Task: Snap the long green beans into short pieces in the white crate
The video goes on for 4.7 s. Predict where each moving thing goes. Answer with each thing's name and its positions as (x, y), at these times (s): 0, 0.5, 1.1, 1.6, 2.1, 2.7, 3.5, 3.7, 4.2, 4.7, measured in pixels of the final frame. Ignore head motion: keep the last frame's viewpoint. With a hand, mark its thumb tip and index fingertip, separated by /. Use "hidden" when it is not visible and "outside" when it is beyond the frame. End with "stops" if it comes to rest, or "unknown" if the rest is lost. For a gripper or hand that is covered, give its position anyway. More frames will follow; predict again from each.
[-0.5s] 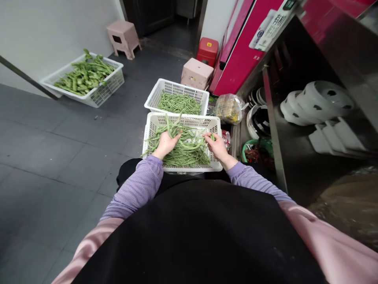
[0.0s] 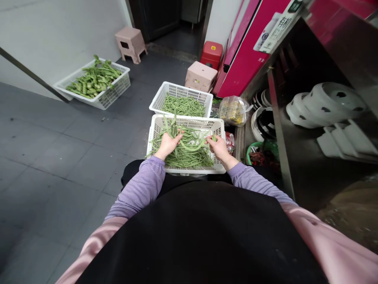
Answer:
bunch of long green beans: (174, 133) (175, 137) (173, 150) (175, 146) (178, 143) (185, 148) (186, 143) (190, 143) (176, 142) (178, 140)
left hand: (183, 136)/(183, 133) (185, 141)/(184, 139) (179, 143)/(177, 143) (181, 137)/(181, 138) (192, 140)/(185, 143) (196, 141)/(193, 147) (199, 144)/(193, 147) (193, 147)/(191, 146) (182, 128)/(182, 135) (184, 132)/(183, 139)
right hand: (205, 138)/(207, 140) (205, 146)/(205, 148) (187, 158)/(192, 159) (191, 154)/(191, 151) (193, 153)/(199, 156) (198, 145)/(199, 149) (195, 144)/(195, 147) (191, 146)/(193, 148) (186, 156)/(191, 158) (206, 138)/(211, 141)

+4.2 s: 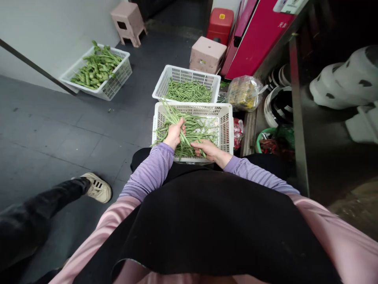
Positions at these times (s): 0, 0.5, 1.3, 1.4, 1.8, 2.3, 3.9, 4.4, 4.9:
bunch of long green beans: (179, 130) (181, 128) (177, 124) (177, 125) (174, 123) (193, 136) (194, 133) (180, 128) (174, 127)
left hand: (184, 115)/(185, 123) (187, 120)/(187, 127) (187, 115)/(184, 119) (187, 115)/(184, 119) (182, 114)/(179, 118) (202, 134)/(198, 136) (202, 136)/(199, 139) (189, 124)/(185, 129) (179, 117)/(180, 117)
right hand: (189, 144)/(195, 146) (210, 125)/(216, 128) (201, 139)/(198, 140) (201, 140)/(198, 141) (200, 138)/(198, 142) (207, 135)/(208, 138) (205, 131)/(206, 135) (199, 140)/(202, 140) (189, 127)/(193, 128)

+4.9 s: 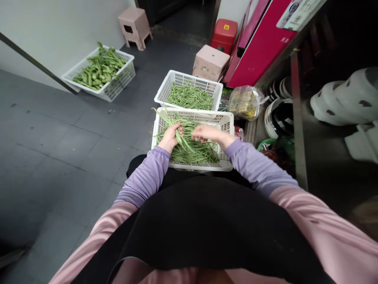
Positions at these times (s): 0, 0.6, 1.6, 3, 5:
bunch of long green beans: (176, 133) (179, 130) (190, 135) (196, 139) (202, 145)
left hand: (181, 124)/(182, 124) (189, 127)/(185, 131) (204, 136)/(196, 142) (195, 142)/(195, 141) (204, 150)/(197, 154)
right hand: (191, 134)/(195, 136) (215, 142)/(219, 144) (210, 139)/(211, 141) (196, 139)/(200, 142) (202, 137)/(207, 144)

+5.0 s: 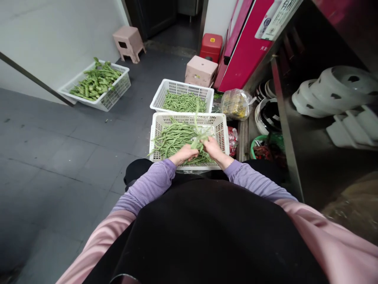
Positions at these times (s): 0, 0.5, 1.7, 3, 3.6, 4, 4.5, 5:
bunch of long green beans: (196, 144) (174, 136) (178, 132) (174, 138) (181, 136) (174, 135) (176, 137) (185, 135)
left hand: (198, 148)/(192, 152) (183, 126)/(183, 132) (192, 134)/(188, 138) (173, 121)/(179, 124) (192, 134)/(191, 134) (181, 130)/(182, 127) (184, 134)/(185, 133) (195, 138)/(189, 141)
right hand: (196, 136)/(201, 142) (196, 147)/(196, 152) (197, 141)/(201, 146) (188, 157)/(190, 156) (193, 149)/(199, 148) (196, 140)/(203, 144) (190, 147)/(193, 150) (198, 142)/(202, 143)

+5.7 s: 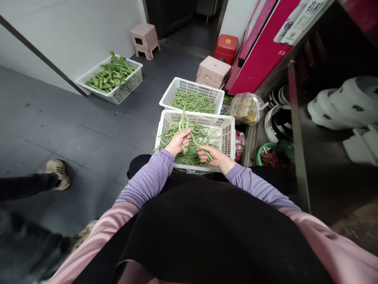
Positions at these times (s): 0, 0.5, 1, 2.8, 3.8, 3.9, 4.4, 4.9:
bunch of long green beans: (184, 136) (183, 129) (205, 151) (173, 133) (191, 141) (190, 142) (173, 134) (178, 138)
left hand: (193, 129)/(193, 131) (193, 133)/(190, 133) (202, 155)/(201, 157) (175, 124)/(178, 127) (199, 138)/(197, 143) (196, 137)/(194, 142) (182, 130)/(181, 133) (185, 129)/(186, 135)
right hand: (196, 146)/(198, 150) (198, 142)/(202, 147) (202, 148)/(208, 150) (180, 105)/(182, 105) (200, 143)/(201, 144) (194, 145)/(196, 149) (194, 153)/(198, 158) (198, 148)/(204, 155)

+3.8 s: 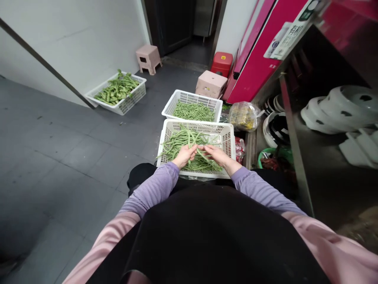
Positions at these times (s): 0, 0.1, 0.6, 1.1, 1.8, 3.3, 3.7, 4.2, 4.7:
bunch of long green beans: (193, 148) (192, 149) (175, 142) (181, 145) (182, 142) (189, 146) (195, 151) (192, 149) (192, 147)
left hand: (200, 145)/(199, 149) (198, 144)/(196, 149) (184, 138)/(183, 140) (187, 137)/(188, 142) (192, 141)/(190, 144) (194, 138)/(195, 144) (203, 144)/(204, 154) (189, 135)/(199, 142) (193, 138)/(199, 139)
right hand: (202, 150)/(202, 150) (195, 152)/(198, 155) (196, 159)/(199, 164) (199, 154)/(205, 161) (204, 151)/(208, 157) (196, 163)/(196, 164) (199, 173)/(201, 174) (199, 152)/(201, 158) (198, 150)/(202, 153)

